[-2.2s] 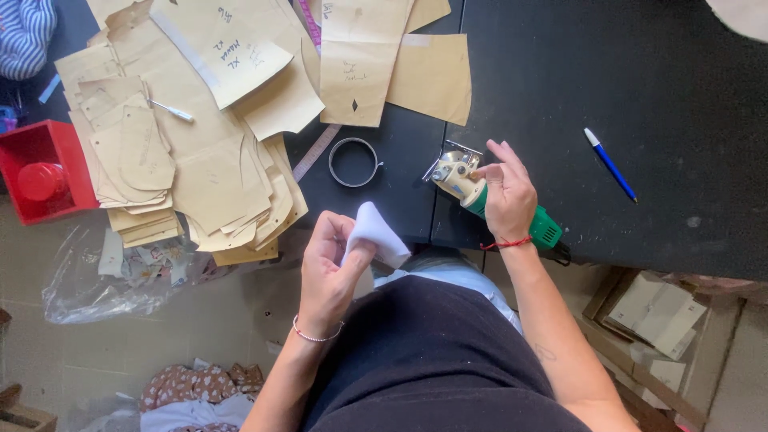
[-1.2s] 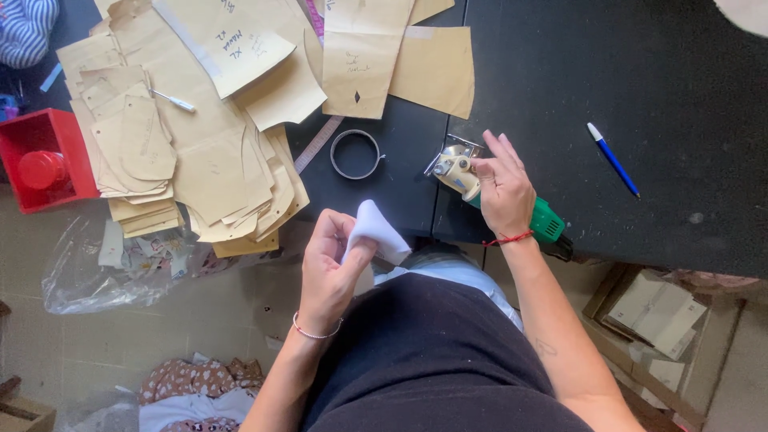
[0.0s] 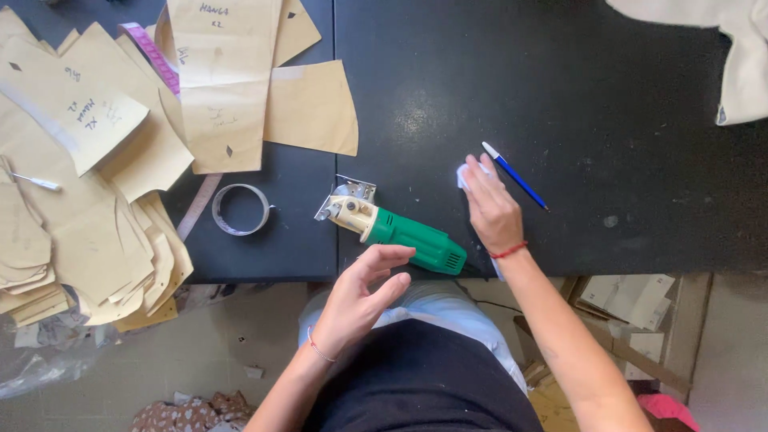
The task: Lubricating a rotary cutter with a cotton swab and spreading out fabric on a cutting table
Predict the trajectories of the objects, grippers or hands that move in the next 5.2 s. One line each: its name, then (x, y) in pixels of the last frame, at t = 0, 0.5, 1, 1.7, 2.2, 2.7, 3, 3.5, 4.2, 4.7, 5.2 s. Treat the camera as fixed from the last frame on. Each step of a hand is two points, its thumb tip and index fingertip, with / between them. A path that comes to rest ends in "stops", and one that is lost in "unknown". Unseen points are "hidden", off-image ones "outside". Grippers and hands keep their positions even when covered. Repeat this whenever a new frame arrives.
small white cloth scrap: (469, 178) (450, 215) (516, 244) (134, 354) (62, 356) (9, 357) stops
green electric rotary cutter: (394, 232) (394, 232) (394, 232) (394, 232) (389, 230) (394, 233) (362, 253) (354, 247) (365, 250) stops
left hand: (414, 278)/(413, 250) (411, 275)/(412, 257) (392, 289)/(397, 270) (80, 369)/(74, 354) outside (262, 359)/(268, 294) outside/(185, 256) outside/(239, 366) outside/(242, 373) stops
right hand: (465, 186)/(460, 170) (467, 222)/(442, 216) (524, 254)/(513, 234) (116, 424)/(60, 411) (269, 268)/(262, 235) (305, 279)/(323, 257) (204, 389)/(233, 274) outside/(216, 285) outside/(198, 318) outside/(221, 303) outside/(213, 317)

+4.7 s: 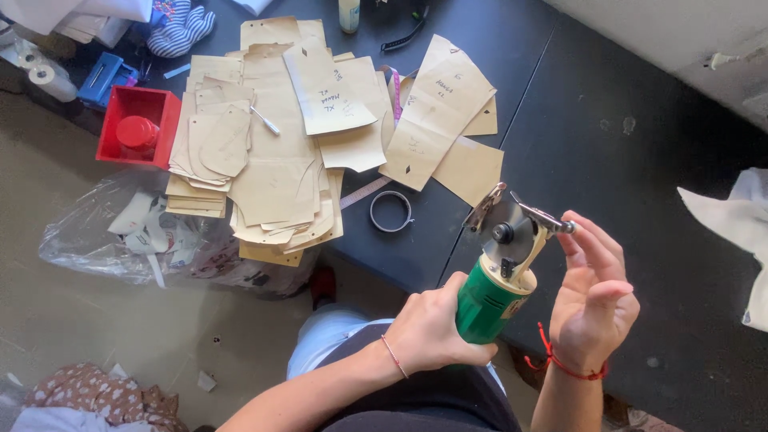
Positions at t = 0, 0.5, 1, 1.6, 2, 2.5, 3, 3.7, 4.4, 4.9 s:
green electric rotary cutter: (497, 281) (495, 283) (497, 284) (495, 284) (494, 282) (497, 286) (496, 287) (489, 335) (496, 311) (577, 346)
left hand: (495, 351)/(465, 303) (492, 355)/(461, 305) (490, 357)/(463, 307) (490, 356)/(461, 308) (486, 354)/(459, 308) (489, 358)/(461, 308) (486, 358)/(460, 308) (474, 342)/(466, 329) (501, 363)/(477, 316) (603, 405)/(571, 351)
right hand: (625, 286)/(573, 233) (610, 282)/(565, 239) (609, 282)/(565, 241) (604, 277)/(561, 237) (607, 279)/(572, 235) (608, 277)/(572, 241) (606, 277)/(569, 240) (576, 323)/(573, 302) (636, 297)/(588, 269) (767, 370)/(716, 329)

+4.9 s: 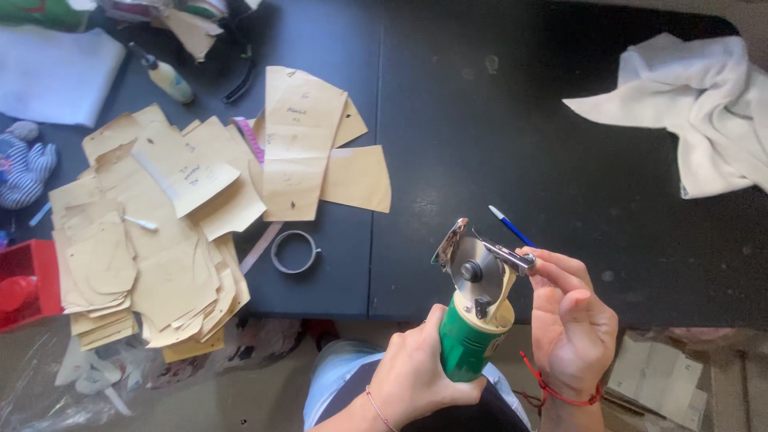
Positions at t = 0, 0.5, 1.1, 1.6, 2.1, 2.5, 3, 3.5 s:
green electric rotary cutter: (476, 318) (551, 315) (704, 337) outside stops
blue pen with white cap: (512, 228) (512, 228) (512, 228) (444, 195) (395, 210) stops
white fabric with colorful print: (696, 108) (696, 108) (696, 108) (696, 108) (696, 108) (714, 140) outside (566, 115)
left hand: (484, 383)/(450, 335) (586, 378)/(547, 332) (566, 313)/(576, 287) (485, 192)/(477, 188) (681, 96)/(644, 84) (742, 78)/(700, 87) unknown
right hand: (581, 296)/(540, 267) (689, 313)/(667, 254) (684, 326)/(691, 330) outside outside (762, 204)/outside outside outside

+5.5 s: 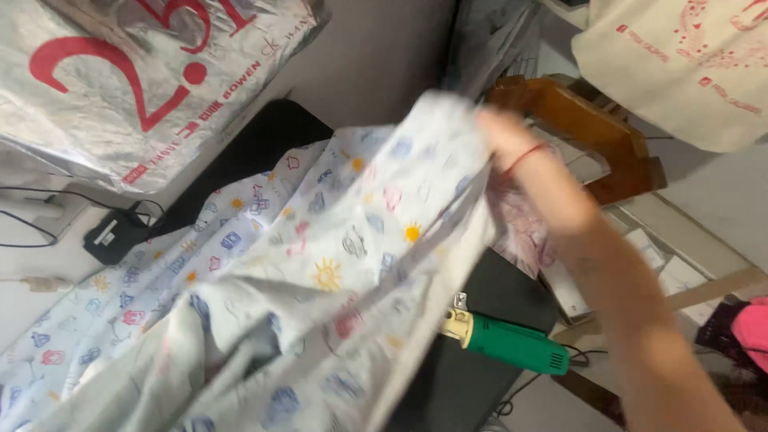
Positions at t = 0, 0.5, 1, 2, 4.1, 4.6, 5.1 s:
white fabric with colorful print: (288, 294) (358, 161) (225, 345) (124, 423) outside outside outside

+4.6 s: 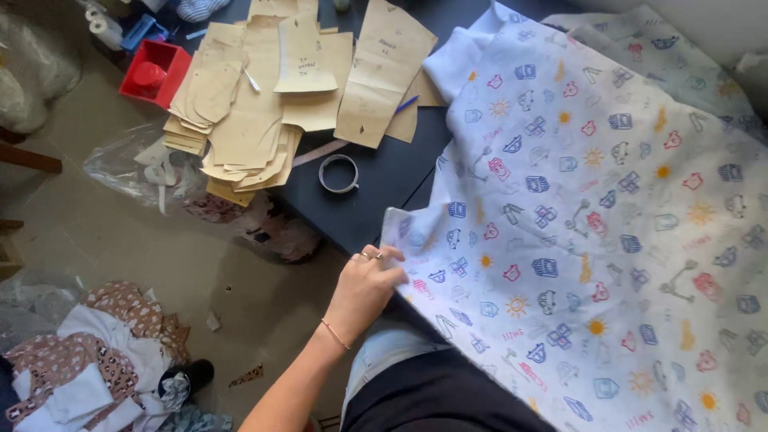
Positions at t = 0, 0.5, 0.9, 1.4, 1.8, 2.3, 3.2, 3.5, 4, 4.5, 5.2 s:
white fabric with colorful print: (600, 228) (597, 250) (607, 245) (613, 228) (609, 215) (604, 196) (614, 207) (631, 203) (710, 150) (607, 261) (593, 282)
left hand: (402, 283)/(399, 284) (356, 288)/(357, 285) (421, 194)/(413, 189) (447, 134)/(443, 135) (471, 109)/(469, 110) (489, 89)/(487, 90) (425, 180)/(406, 184) (432, 180)/(432, 186) (507, 64)/(521, 66) (404, 239)/(384, 244) (492, 171)/(488, 160)

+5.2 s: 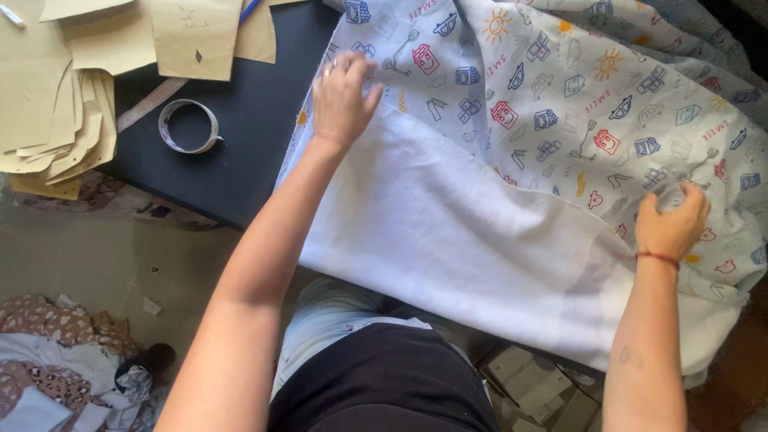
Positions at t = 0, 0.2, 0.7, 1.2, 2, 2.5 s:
white fabric with colorful print: (516, 186) (518, 174) (500, 186) (525, 177) (526, 164) (517, 167)
left hand: (381, 86)/(373, 72) (384, 57)/(361, 16) (354, 109)/(348, 83) (317, 119)/(296, 98) (319, 139)/(296, 144) (289, 226)/(269, 223)
right hand: (655, 199)/(683, 184) (649, 187)/(649, 182) (635, 261)/(650, 255) (725, 239)/(733, 236) (624, 326)/(587, 343) (618, 334)/(624, 329)

